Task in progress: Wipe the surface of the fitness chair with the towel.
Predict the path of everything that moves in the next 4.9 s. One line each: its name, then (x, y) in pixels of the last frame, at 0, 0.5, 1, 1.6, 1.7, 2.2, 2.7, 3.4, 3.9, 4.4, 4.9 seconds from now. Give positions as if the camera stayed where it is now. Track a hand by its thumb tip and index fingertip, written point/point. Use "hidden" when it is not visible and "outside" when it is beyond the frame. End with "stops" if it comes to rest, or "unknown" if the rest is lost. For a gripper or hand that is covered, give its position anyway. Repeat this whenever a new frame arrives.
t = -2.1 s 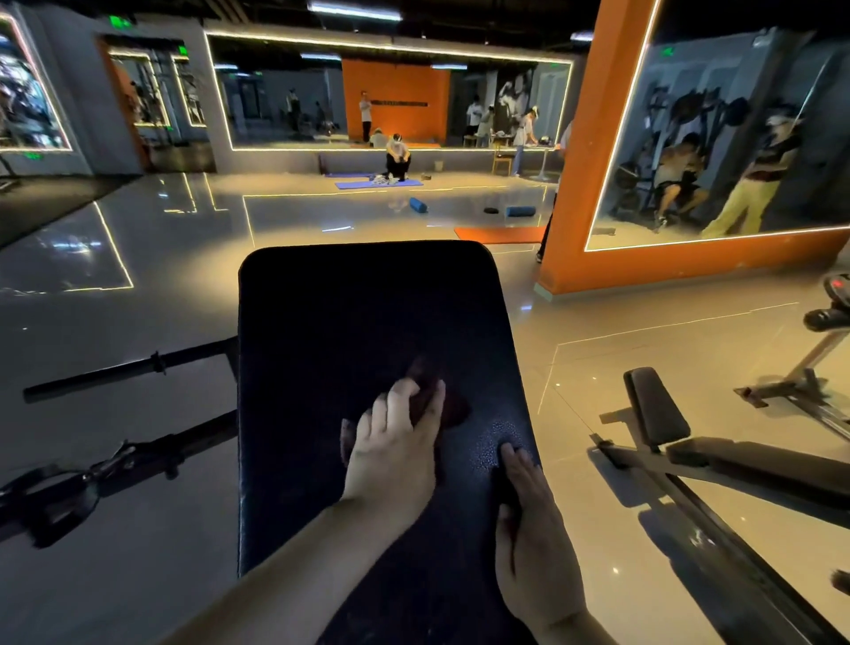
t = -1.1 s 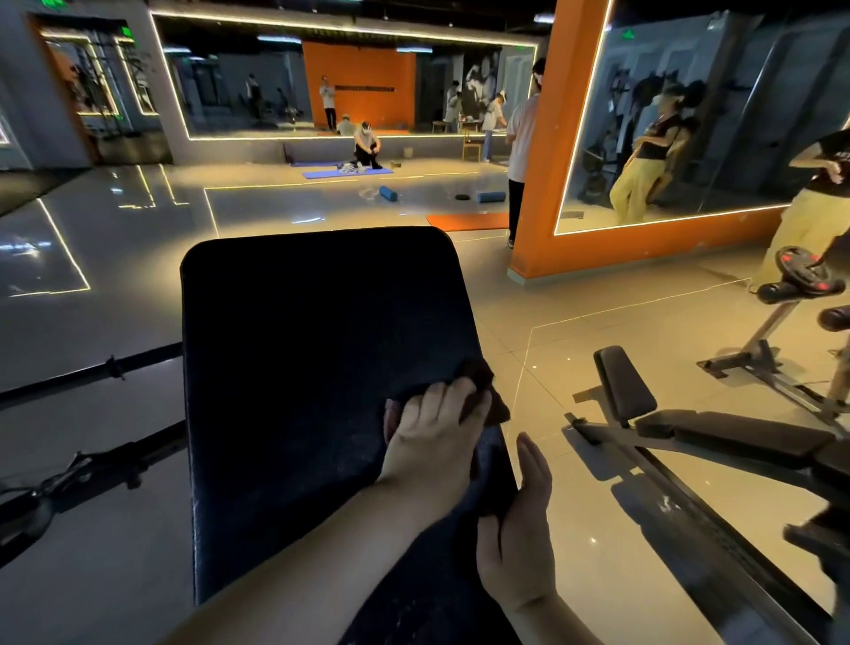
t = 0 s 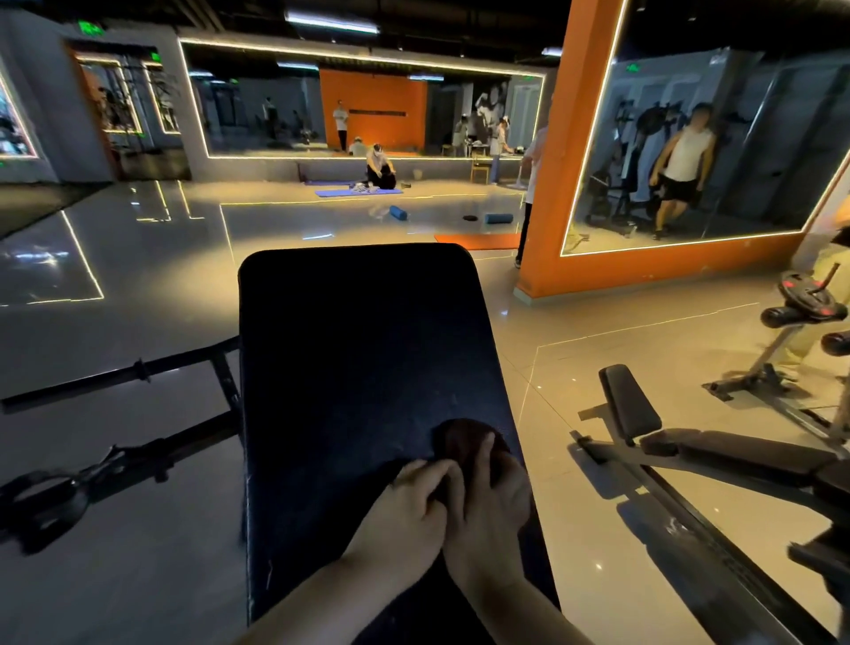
dark brown towel: (471, 459) (447, 438) (413, 468) (448, 443) (420, 443) (337, 480) (295, 521) (316, 520) (345, 540) (356, 517) (422, 500)
left hand: (433, 489)/(453, 445) (347, 533)/(378, 487) (337, 538)/(373, 495) (298, 559)/(329, 512) (303, 564)/(330, 514) (284, 596)/(313, 544) (225, 604)/(252, 569) (221, 611)/(251, 574) (268, 576)/(288, 539) (271, 560)/(291, 531) (292, 512)/(311, 491)
right hand: (452, 467)/(490, 429) (412, 460)/(442, 397) (392, 503)/(395, 435) (431, 467)/(446, 406) (393, 466)/(414, 405) (330, 507)/(315, 452) (294, 554)/(263, 513) (297, 558)/(282, 495) (359, 566)/(320, 518) (359, 538)/(328, 491) (400, 541)/(408, 460)

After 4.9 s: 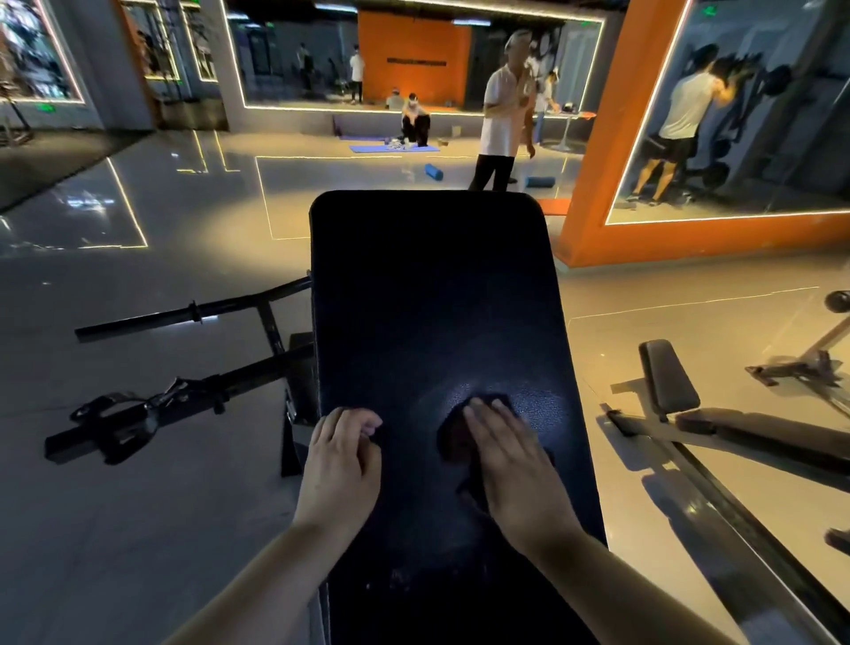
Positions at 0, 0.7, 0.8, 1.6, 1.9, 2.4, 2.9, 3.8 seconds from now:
dark brown towel: (483, 443) (440, 433) (452, 458) (509, 483) (558, 442) (514, 431) (486, 446) (460, 407)
left hand: (362, 442)/(381, 424) (360, 439)/(380, 429) (359, 441)/(380, 430) (360, 438)/(381, 427) (377, 430)/(387, 421) (384, 433)/(386, 423) (384, 439)/(386, 423) (377, 445)/(384, 424)
right hand: (460, 479)/(471, 405) (417, 459)/(417, 398) (437, 500)/(427, 431) (497, 523)/(488, 457) (527, 447)/(549, 399) (492, 448)/(500, 393) (468, 472)/(462, 413) (440, 429)/(434, 374)

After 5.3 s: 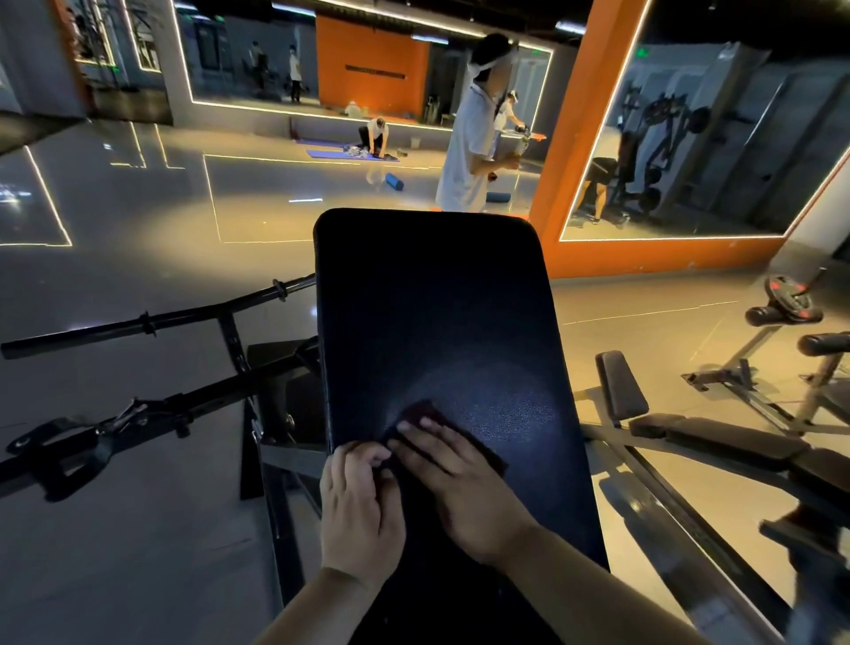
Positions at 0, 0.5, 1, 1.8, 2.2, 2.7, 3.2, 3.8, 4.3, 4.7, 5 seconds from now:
dark brown towel: (436, 452) (464, 471) (525, 502) (462, 420) (421, 405) (455, 474) (528, 522) (568, 549) (521, 525) (485, 536) (458, 599)
left hand: (381, 473)/(386, 455) (381, 475)/(389, 457) (385, 475)/(391, 455) (389, 478)/(397, 455) (392, 475)/(395, 451) (386, 473)/(392, 451) (384, 468)/(391, 448) (394, 476)/(393, 443) (412, 551)/(421, 500) (348, 592)/(375, 534) (348, 623)/(364, 561)
right hand: (435, 483)/(397, 436) (451, 519)/(438, 454) (504, 541)/(505, 473) (446, 440)/(452, 377) (408, 422)/(397, 364) (452, 506)/(430, 453) (508, 551)/(517, 485) (550, 567)/(562, 511) (494, 556)/(503, 488) (462, 568)/(462, 503) (452, 638)/(411, 594)

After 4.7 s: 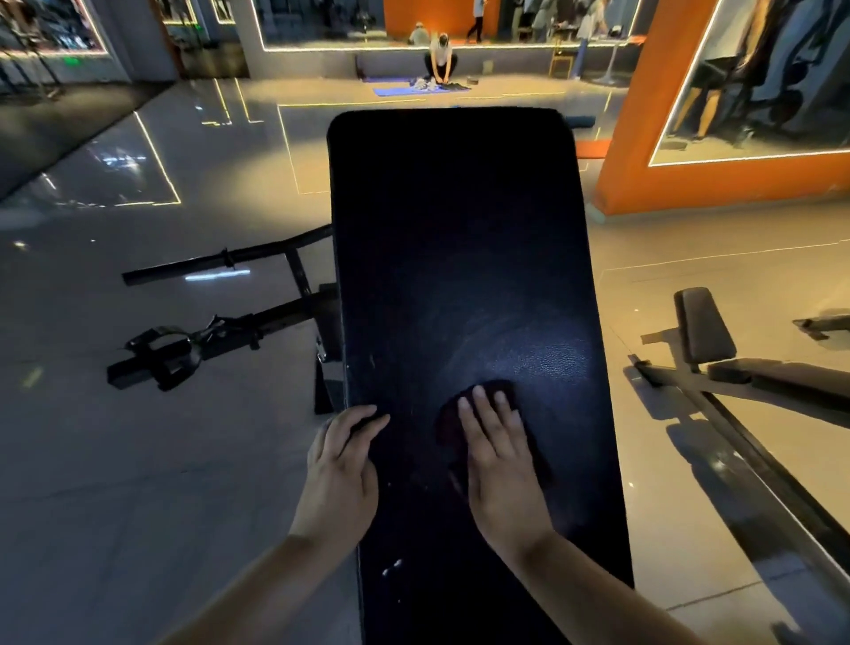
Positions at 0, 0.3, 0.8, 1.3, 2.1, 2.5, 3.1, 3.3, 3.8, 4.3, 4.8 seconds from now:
dark brown towel: (486, 428) (458, 478) (461, 370) (428, 357) (409, 360) (410, 324) (419, 318) (456, 373) (490, 331) (462, 305) (449, 308)
left hand: (358, 459)/(382, 416) (355, 481)/(374, 438) (352, 479)/(372, 436) (357, 479)/(370, 430) (393, 379)/(399, 334) (377, 345)/(414, 295) (391, 341)/(413, 295) (436, 412)/(454, 365) (368, 408)/(384, 377) (373, 399)/(385, 372) (360, 404)/(377, 380)
right hand: (462, 453)/(467, 398) (450, 509)/(415, 469) (459, 390)/(442, 340) (415, 371)/(406, 324) (466, 446)/(442, 388) (490, 443)/(472, 391) (493, 421)/(479, 380) (451, 412)/(465, 361) (493, 360)/(497, 309) (456, 327)/(458, 281) (440, 335)/(439, 306)

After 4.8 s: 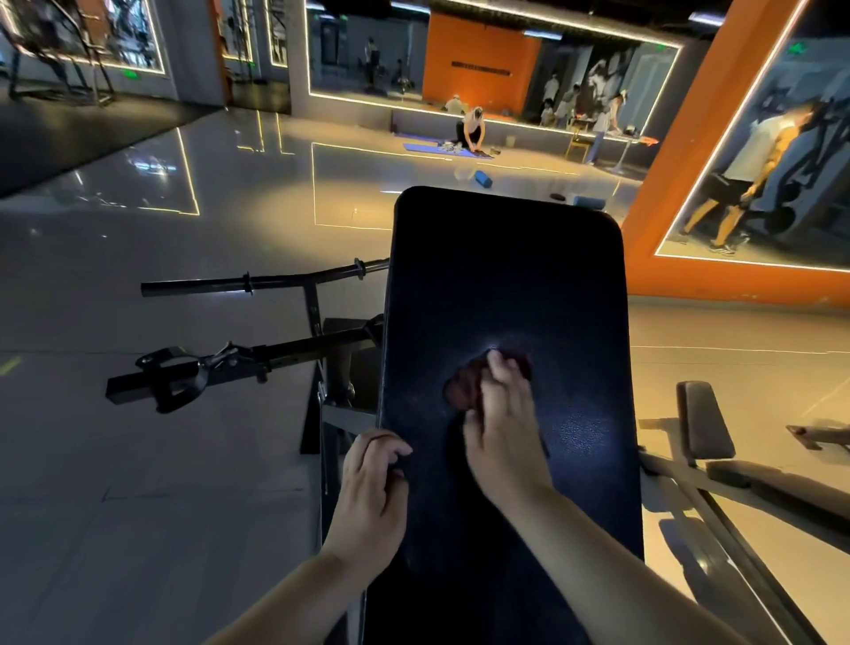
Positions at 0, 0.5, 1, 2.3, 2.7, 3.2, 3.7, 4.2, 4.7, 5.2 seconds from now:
dark brown towel: (489, 386) (482, 403) (502, 374) (494, 409) (486, 415) (562, 395) (476, 399) (494, 406) (568, 376) (589, 376)
left hand: (390, 476)/(414, 454) (399, 466)/(416, 443) (402, 421)/(420, 387) (401, 413)/(419, 394) (403, 412)/(419, 394) (400, 413)/(420, 394) (403, 415)/(421, 394) (404, 416)/(419, 393) (397, 416)/(416, 393) (394, 414)/(414, 394)
right hand: (477, 412)/(479, 381) (466, 425)/(466, 372) (488, 389)/(499, 337) (512, 423)/(490, 376) (510, 442)/(486, 388) (598, 380)/(600, 364) (486, 448)/(462, 404) (504, 450)/(488, 400) (547, 405)/(574, 353) (570, 400)/(596, 351)

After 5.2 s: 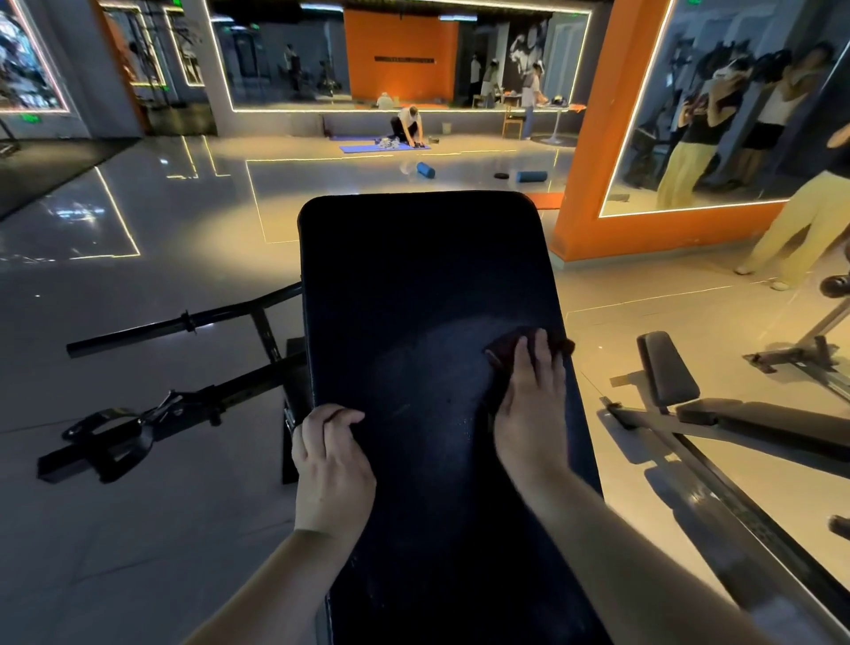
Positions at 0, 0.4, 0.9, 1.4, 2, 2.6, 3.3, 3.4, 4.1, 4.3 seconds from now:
dark brown towel: (527, 362) (490, 383) (538, 356) (509, 349) (425, 391) (452, 412) (500, 413) (453, 466) (474, 593) (476, 561)
left hand: (334, 443)/(351, 417) (337, 442)/(351, 418) (334, 447)/(354, 416) (336, 451)/(353, 417) (340, 447)/(353, 417) (339, 448)/(353, 418) (334, 451)/(351, 416) (335, 450)/(350, 416) (360, 602)/(378, 553) (406, 638)/(407, 590)
right hand: (513, 390)/(529, 335) (487, 425)/(482, 360) (525, 385)/(538, 332) (492, 380)/(503, 325) (445, 439)/(400, 400) (493, 443)/(440, 411) (497, 454)/(494, 397) (466, 532)/(435, 479) outside/(462, 603) (462, 627)/(457, 551)

